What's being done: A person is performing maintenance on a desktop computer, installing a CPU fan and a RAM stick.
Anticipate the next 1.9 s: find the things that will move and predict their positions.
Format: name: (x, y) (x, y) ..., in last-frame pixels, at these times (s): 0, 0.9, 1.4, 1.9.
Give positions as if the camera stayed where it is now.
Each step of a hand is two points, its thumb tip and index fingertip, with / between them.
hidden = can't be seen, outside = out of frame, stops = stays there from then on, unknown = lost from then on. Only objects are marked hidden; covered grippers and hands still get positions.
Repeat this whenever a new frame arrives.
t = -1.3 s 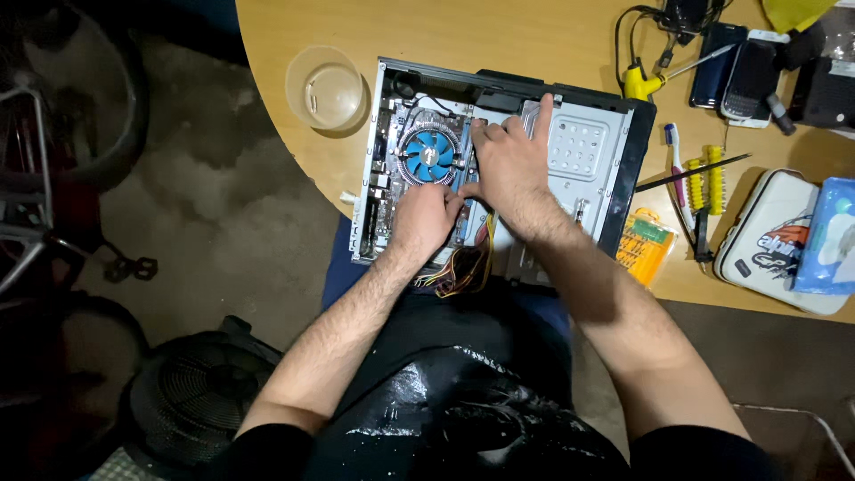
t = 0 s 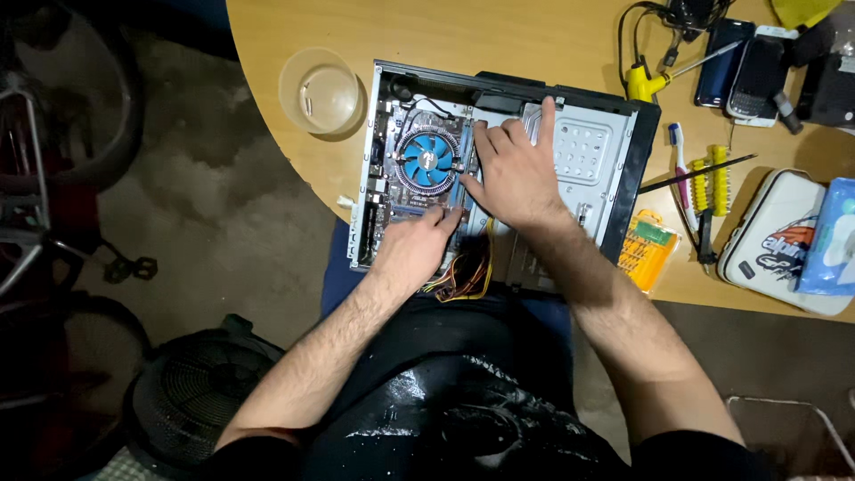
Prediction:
left hand: (440, 234)/(459, 213) (457, 212)/(444, 202) (459, 212)/(451, 202) (452, 211)/(460, 199)
right hand: (462, 175)/(479, 126) (485, 153)/(484, 116) (493, 128)/(481, 119) (483, 149)/(474, 130)

